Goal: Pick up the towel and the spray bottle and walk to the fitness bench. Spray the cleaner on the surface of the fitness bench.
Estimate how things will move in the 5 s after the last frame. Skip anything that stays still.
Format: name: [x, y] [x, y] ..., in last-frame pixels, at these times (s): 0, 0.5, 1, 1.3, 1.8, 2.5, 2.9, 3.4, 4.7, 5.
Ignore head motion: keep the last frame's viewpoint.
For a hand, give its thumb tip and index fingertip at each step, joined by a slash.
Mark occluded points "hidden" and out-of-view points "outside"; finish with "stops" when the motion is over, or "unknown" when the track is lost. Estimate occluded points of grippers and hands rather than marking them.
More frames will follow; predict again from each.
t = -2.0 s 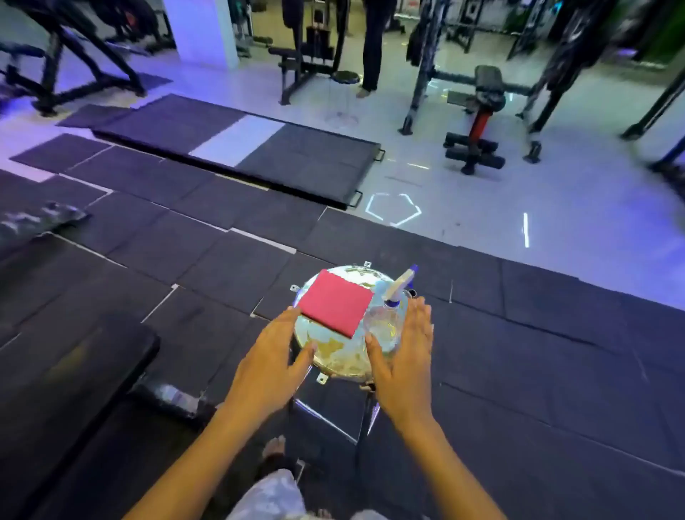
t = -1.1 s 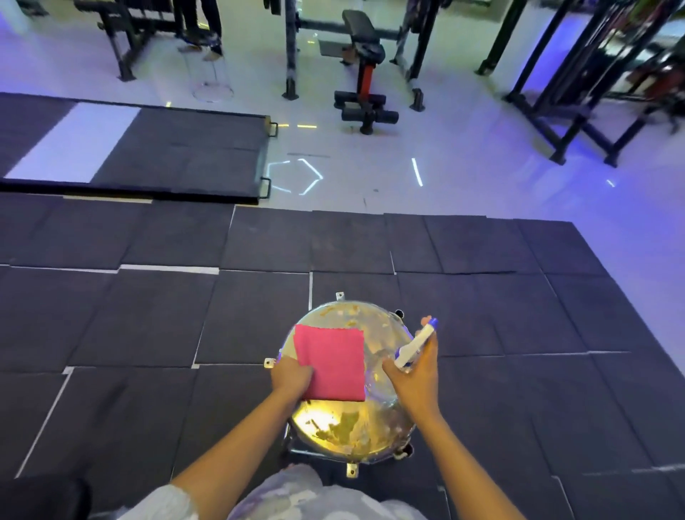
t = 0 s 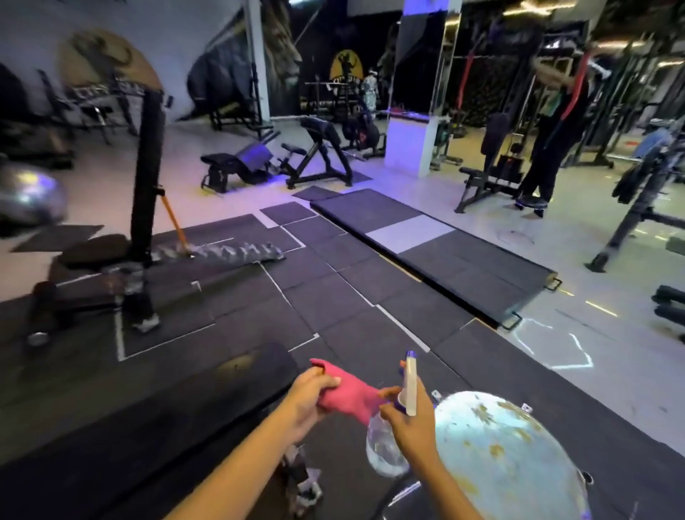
pink towel: [349, 395] [155, 382] [24, 411] [22, 423] [31, 477] stops
clear spray bottle with white and blue trigger: [394, 425] [196, 401] [87, 410] [105, 409] [132, 439] [191, 407] [253, 390] [177, 442] [80, 412] [80, 410]
left hand: [337, 389]/[337, 381] [134, 379]/[133, 365] outside outside [72, 478]/[70, 468] [179, 413]/[179, 398] [212, 405]/[216, 390] [145, 446]/[143, 431] [43, 504]/[32, 493] [27, 511]/[32, 502]
right hand: [386, 410]/[391, 374] [186, 390]/[191, 367] [70, 403]/[76, 379] [87, 406]/[84, 384] [118, 442]/[113, 434] [188, 397]/[189, 397] [252, 378]/[255, 380] [170, 445]/[172, 440] [68, 419]/[83, 394] [85, 443]/[94, 430]

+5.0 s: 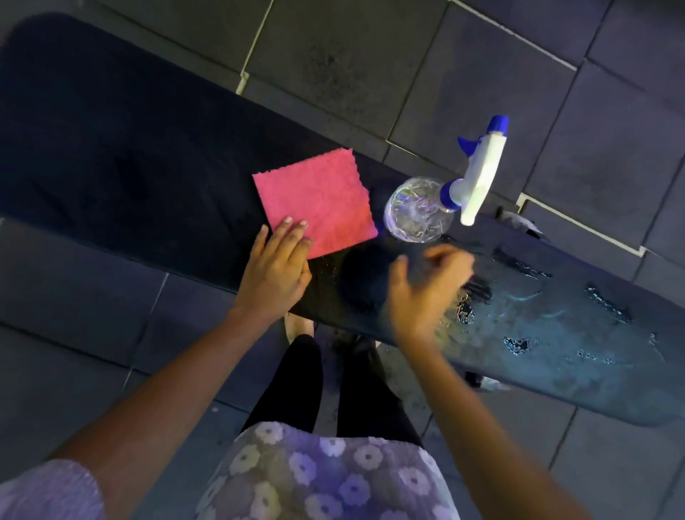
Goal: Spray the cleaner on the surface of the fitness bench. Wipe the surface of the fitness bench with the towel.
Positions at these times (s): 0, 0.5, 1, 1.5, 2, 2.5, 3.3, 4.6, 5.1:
pink towel: [317, 203] [326, 222] [504, 317] [504, 272] [483, 271] [482, 249] [504, 257] [580, 323] [600, 315]
left hand: [297, 259]/[304, 243] [319, 263]/[326, 259] [496, 312]/[504, 303] [469, 303]/[482, 292] [417, 302]/[424, 269] [413, 300]/[417, 267] [459, 300]/[460, 269] [510, 325]/[510, 290] [551, 329]/[552, 295]
right hand: [402, 258]/[427, 255] [363, 262]/[359, 249] [541, 330]/[525, 310] [520, 329]/[511, 308] [442, 309]/[430, 258] [455, 218]/[493, 198] [470, 254]/[489, 218] [529, 342]/[546, 296] [579, 308]/[598, 280]

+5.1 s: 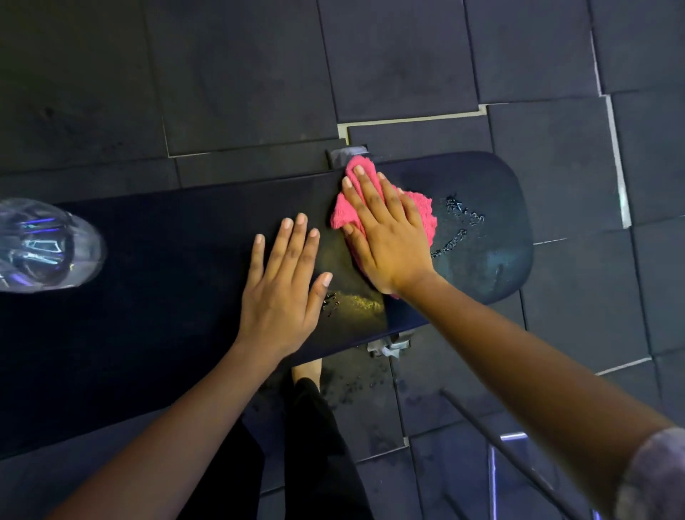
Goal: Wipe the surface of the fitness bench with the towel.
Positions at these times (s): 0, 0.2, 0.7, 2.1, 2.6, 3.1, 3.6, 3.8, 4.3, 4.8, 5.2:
pink towel: [383, 214] [415, 205] [511, 226] [419, 262] [362, 274] [196, 254] [185, 221] [173, 231] [206, 368] [344, 297] [328, 286]
left hand: [323, 270]/[309, 230] [334, 268]/[321, 228] [334, 273]/[319, 231] [217, 314]/[223, 277] [196, 330]/[178, 287] [114, 334]/[121, 302] [112, 336]/[99, 297] [94, 340]/[94, 299] [78, 343]/[86, 301] [105, 338]/[95, 300] [111, 336]/[94, 300]
right hand: [351, 223]/[352, 181] [385, 202]/[394, 164] [507, 198]/[536, 183] [415, 250]/[438, 217] [334, 270]/[358, 235] [161, 274]/[160, 235] [149, 230]/[143, 193] [150, 265]/[135, 228] [179, 402]/[162, 375] [349, 290]/[334, 272] [300, 300]/[322, 257]

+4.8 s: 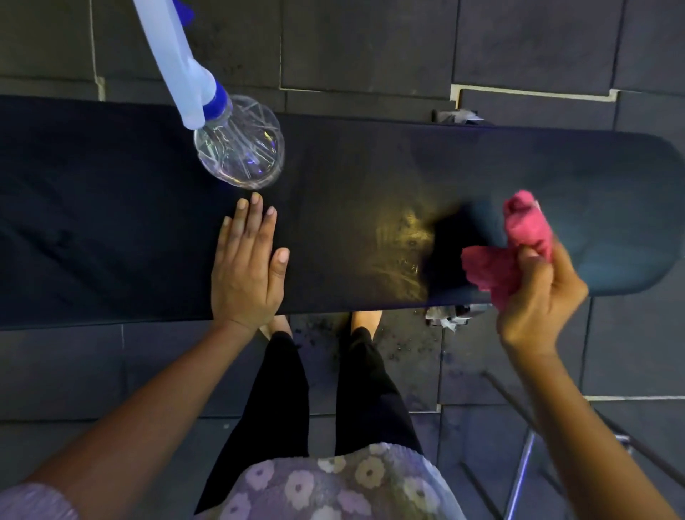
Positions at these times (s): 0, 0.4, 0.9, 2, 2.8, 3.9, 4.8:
pink towel: [512, 252] [472, 241] [356, 259] [372, 278] [332, 243] [209, 241] [260, 241]
left hand: [280, 242]/[267, 207] [281, 241]/[266, 207] [278, 242]/[266, 206] [277, 241]/[265, 207] [259, 236]/[265, 209] [153, 269]/[149, 238] [208, 242]/[197, 206]
right hand: [524, 246]/[503, 228] [441, 249]/[469, 213] [353, 267]/[353, 227] [354, 290]/[377, 253] [311, 267]/[324, 216] [225, 265]/[217, 213] [279, 250]/[282, 202]

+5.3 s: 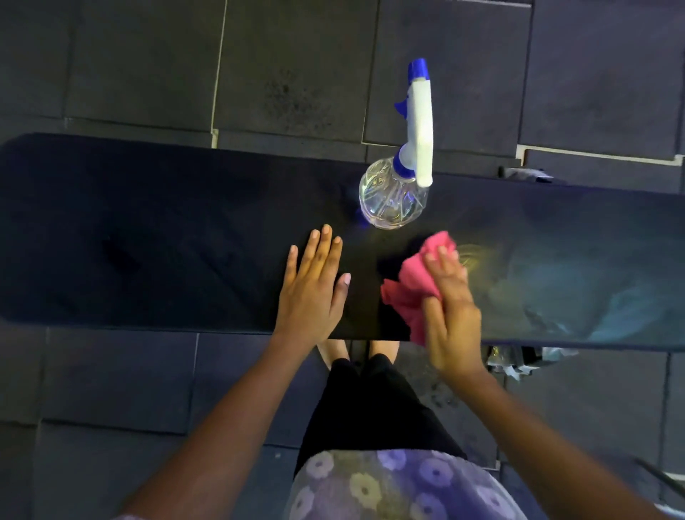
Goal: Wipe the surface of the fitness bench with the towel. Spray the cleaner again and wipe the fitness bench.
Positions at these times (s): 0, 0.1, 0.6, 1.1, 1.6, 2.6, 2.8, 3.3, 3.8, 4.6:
pink towel: [422, 285] [437, 282] [433, 280] [429, 290] stops
clear spray bottle with white and blue trigger: [404, 172] [404, 172] [404, 172] [403, 175] [407, 199] [207, 264] [154, 273] [235, 337] [353, 347] [531, 210]
left hand: [343, 274]/[334, 239] [345, 275]/[333, 238] [345, 278]/[332, 240] [327, 275]/[327, 243] [309, 269]/[310, 234] [159, 206]/[154, 174] [87, 224]/[75, 192] [153, 290]/[129, 260] [293, 288]/[290, 249] [359, 266]/[354, 228]
right hand: [429, 292]/[429, 249] [424, 283]/[451, 247] [403, 278]/[438, 243] [386, 187]/[406, 187] [392, 179]/[417, 170] [181, 245]/[188, 246] [131, 255]/[129, 256] [204, 314]/[205, 315] [319, 317]/[323, 317] [514, 191]/[546, 160]

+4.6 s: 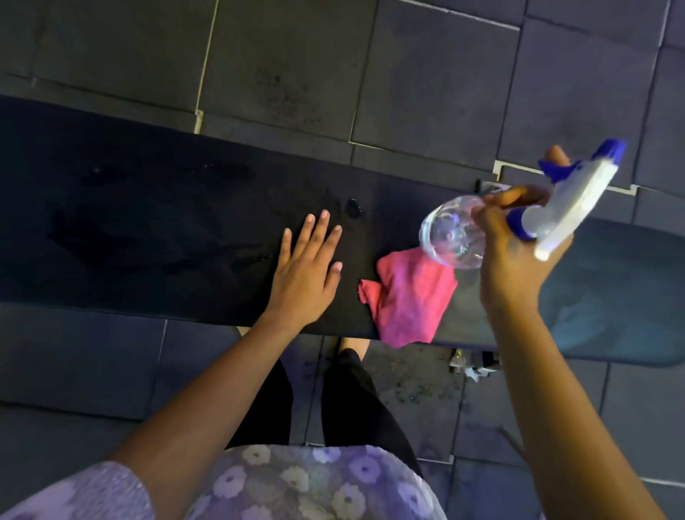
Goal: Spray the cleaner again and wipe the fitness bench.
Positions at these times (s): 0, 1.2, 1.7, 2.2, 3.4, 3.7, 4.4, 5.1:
pink towel: [410, 296] [410, 282] [360, 263] [371, 182] [373, 203] [317, 186] [302, 183] [292, 169]
clear spray bottle with white and blue trigger: [498, 226] [497, 211] stops
left hand: [336, 264]/[334, 227] [383, 263]/[382, 266] [337, 240]/[336, 245] [331, 191]/[328, 198] [204, 215]/[187, 176] [202, 213]/[185, 174] [202, 213]/[186, 175] [169, 213]/[158, 172]
right hand: [483, 209]/[514, 182] [376, 313]/[397, 305] [381, 286]/[378, 273] [394, 235]/[388, 216] [345, 185]/[386, 174] [290, 176]/[331, 156] [275, 187]/[302, 153] [273, 175]/[305, 148]

